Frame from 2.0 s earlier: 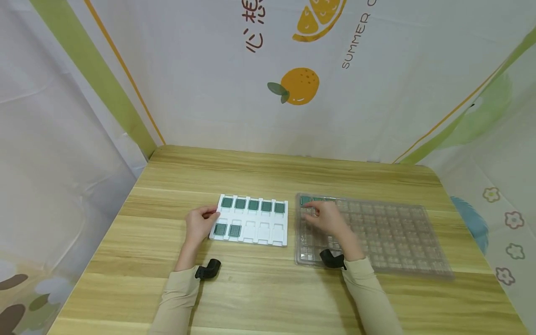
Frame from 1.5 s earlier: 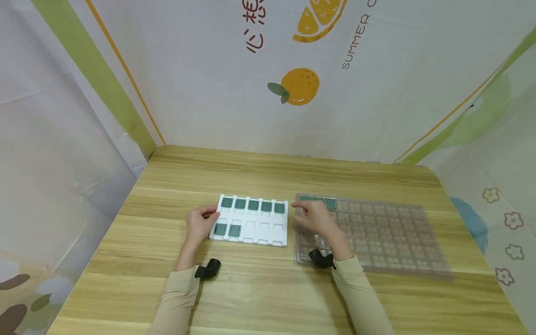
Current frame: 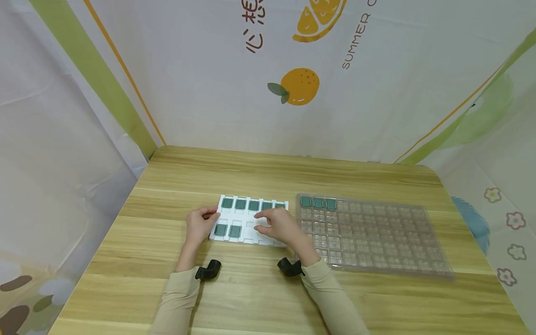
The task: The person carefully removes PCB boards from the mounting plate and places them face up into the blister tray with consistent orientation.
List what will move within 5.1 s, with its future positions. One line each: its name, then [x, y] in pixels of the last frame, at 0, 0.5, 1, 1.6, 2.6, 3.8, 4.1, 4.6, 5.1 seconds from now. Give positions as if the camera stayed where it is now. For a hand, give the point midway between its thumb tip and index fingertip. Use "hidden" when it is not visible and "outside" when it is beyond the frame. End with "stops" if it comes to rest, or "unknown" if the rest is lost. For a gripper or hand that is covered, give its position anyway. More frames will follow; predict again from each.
green square PCB: [235, 231] [235, 231] [235, 231] [235, 231] [236, 231] [253, 224] [259, 223] [266, 221] [276, 219]
right hand: [250, 223] [242, 227] [236, 230] [232, 233] [231, 232] [248, 225] [254, 223] [262, 222] [272, 220]

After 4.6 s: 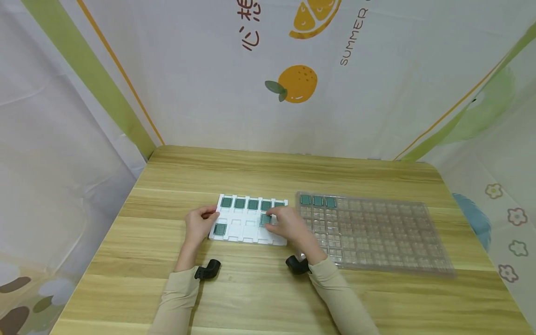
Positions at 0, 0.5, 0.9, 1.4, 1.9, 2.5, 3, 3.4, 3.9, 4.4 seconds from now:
green square PCB: [265, 220] [275, 218] [283, 216] [293, 214] [301, 212] [305, 211] stops
right hand: [261, 221] [271, 219] [279, 217] [289, 216] [297, 214] stops

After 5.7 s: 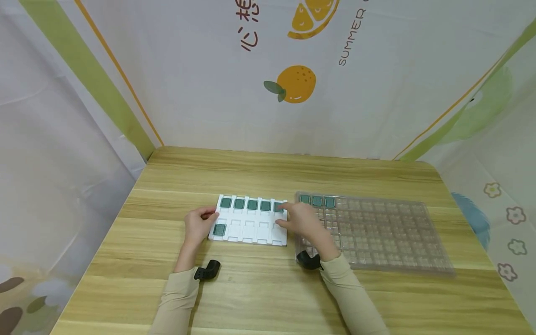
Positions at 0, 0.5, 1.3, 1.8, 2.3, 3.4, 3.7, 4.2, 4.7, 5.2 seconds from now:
right hand: [272, 216] [262, 219] [246, 224] [239, 227] [229, 230] [218, 231] [216, 231] [218, 234] [220, 235] [224, 230]

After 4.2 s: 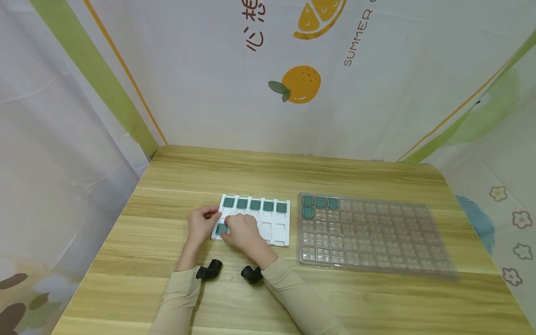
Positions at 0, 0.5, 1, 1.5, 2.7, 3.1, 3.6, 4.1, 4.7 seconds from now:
green square PCB: [222, 229] [223, 229] [230, 228] [240, 225] [266, 220] [275, 219] [287, 217] [297, 216] [303, 218]
right hand: [221, 233] [222, 234] [227, 230] [236, 227] [263, 221] [272, 220] [285, 218] [293, 218] [300, 220]

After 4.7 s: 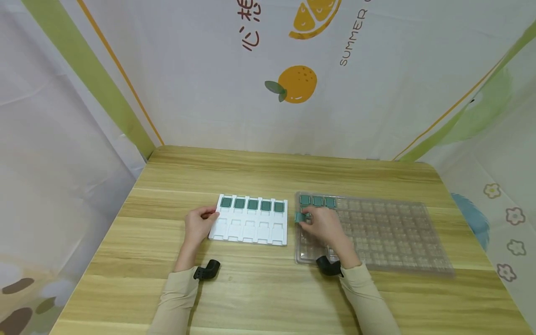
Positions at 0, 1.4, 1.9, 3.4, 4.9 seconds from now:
green square PCB: [301, 218] [316, 213] stops
right hand: [298, 219] [314, 215] [317, 214] [308, 210] [284, 207]

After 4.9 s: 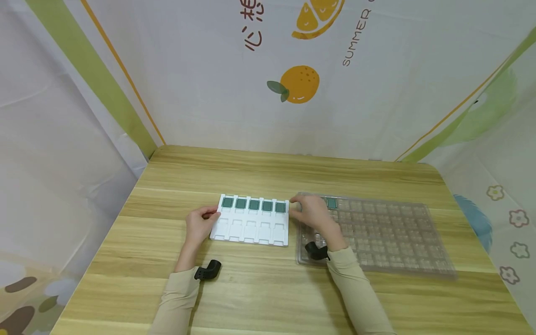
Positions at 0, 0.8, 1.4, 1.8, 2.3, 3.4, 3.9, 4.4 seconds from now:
green square PCB: [281, 207] [281, 207] [281, 207] [281, 207] [281, 207] [283, 206] [288, 206] [298, 206]

